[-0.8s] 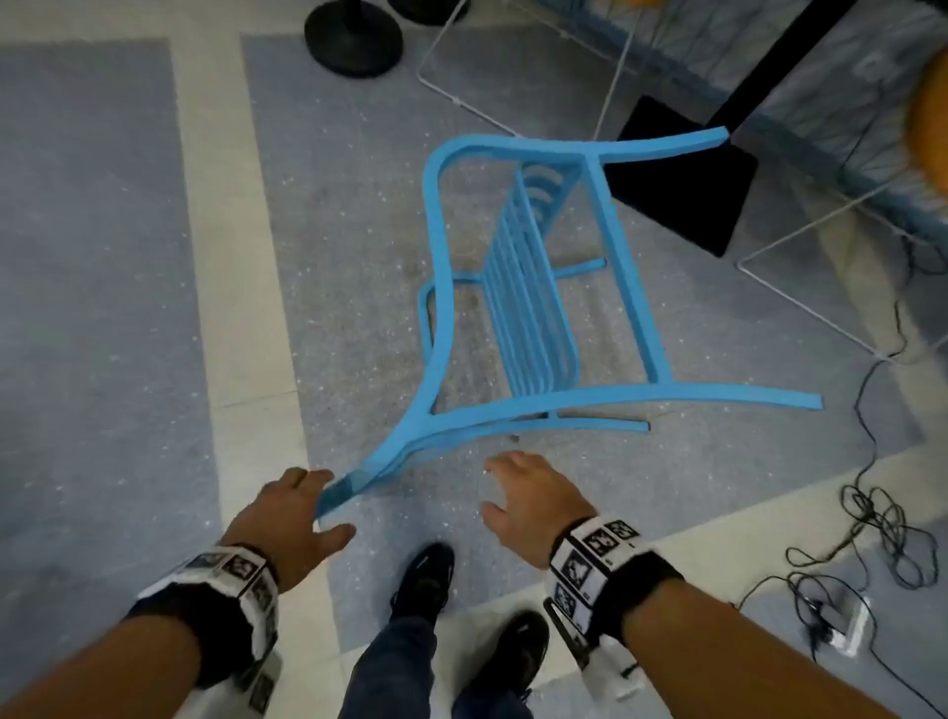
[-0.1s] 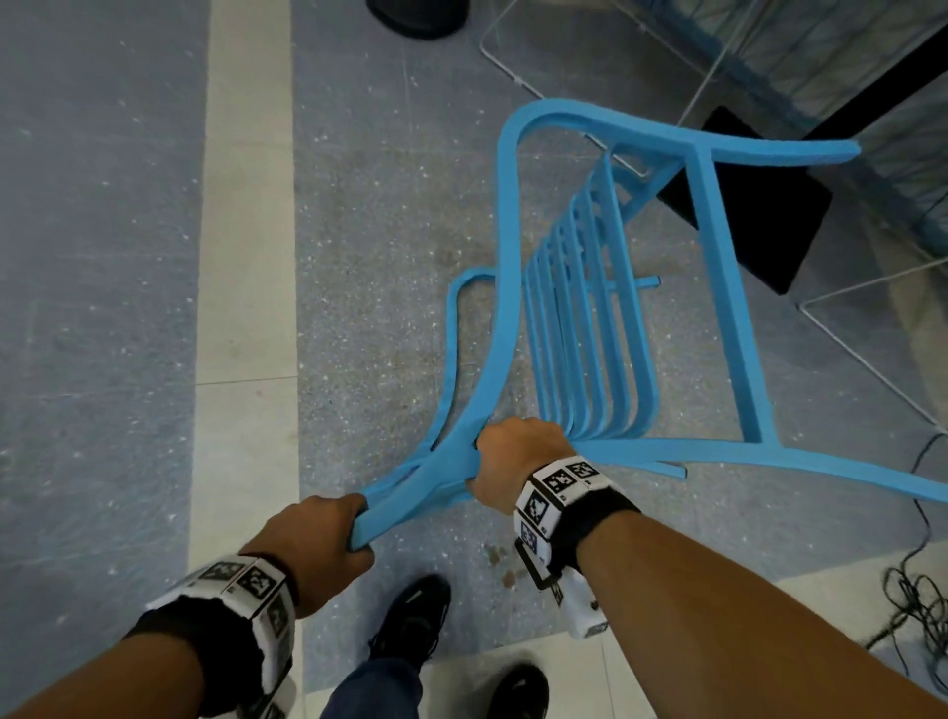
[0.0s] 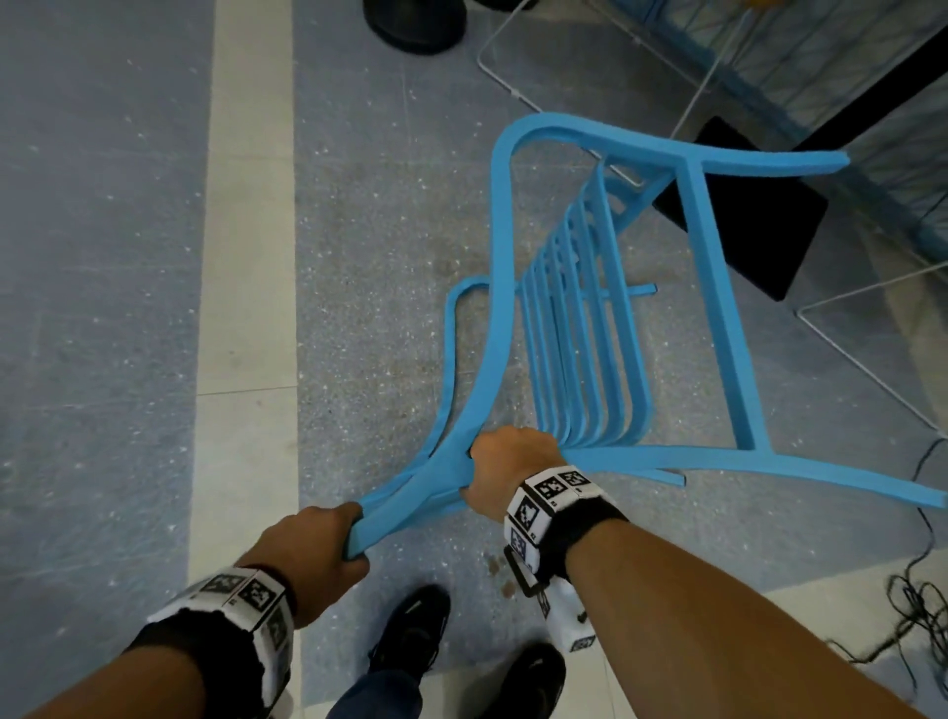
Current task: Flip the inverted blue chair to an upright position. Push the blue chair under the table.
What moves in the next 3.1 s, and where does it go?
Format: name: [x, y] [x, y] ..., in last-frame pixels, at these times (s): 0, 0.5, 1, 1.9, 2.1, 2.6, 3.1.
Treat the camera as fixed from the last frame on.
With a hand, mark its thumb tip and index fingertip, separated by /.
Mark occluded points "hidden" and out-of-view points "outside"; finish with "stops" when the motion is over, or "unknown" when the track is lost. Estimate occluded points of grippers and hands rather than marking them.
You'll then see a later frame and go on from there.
blue slatted armchair: [578, 341] [757, 302] outside outside outside outside outside
left hand: [368, 553]/[359, 542] [470, 500]/[449, 483] outside outside outside outside outside
right hand: [469, 473]/[475, 464] [569, 420]/[593, 416] outside outside unknown

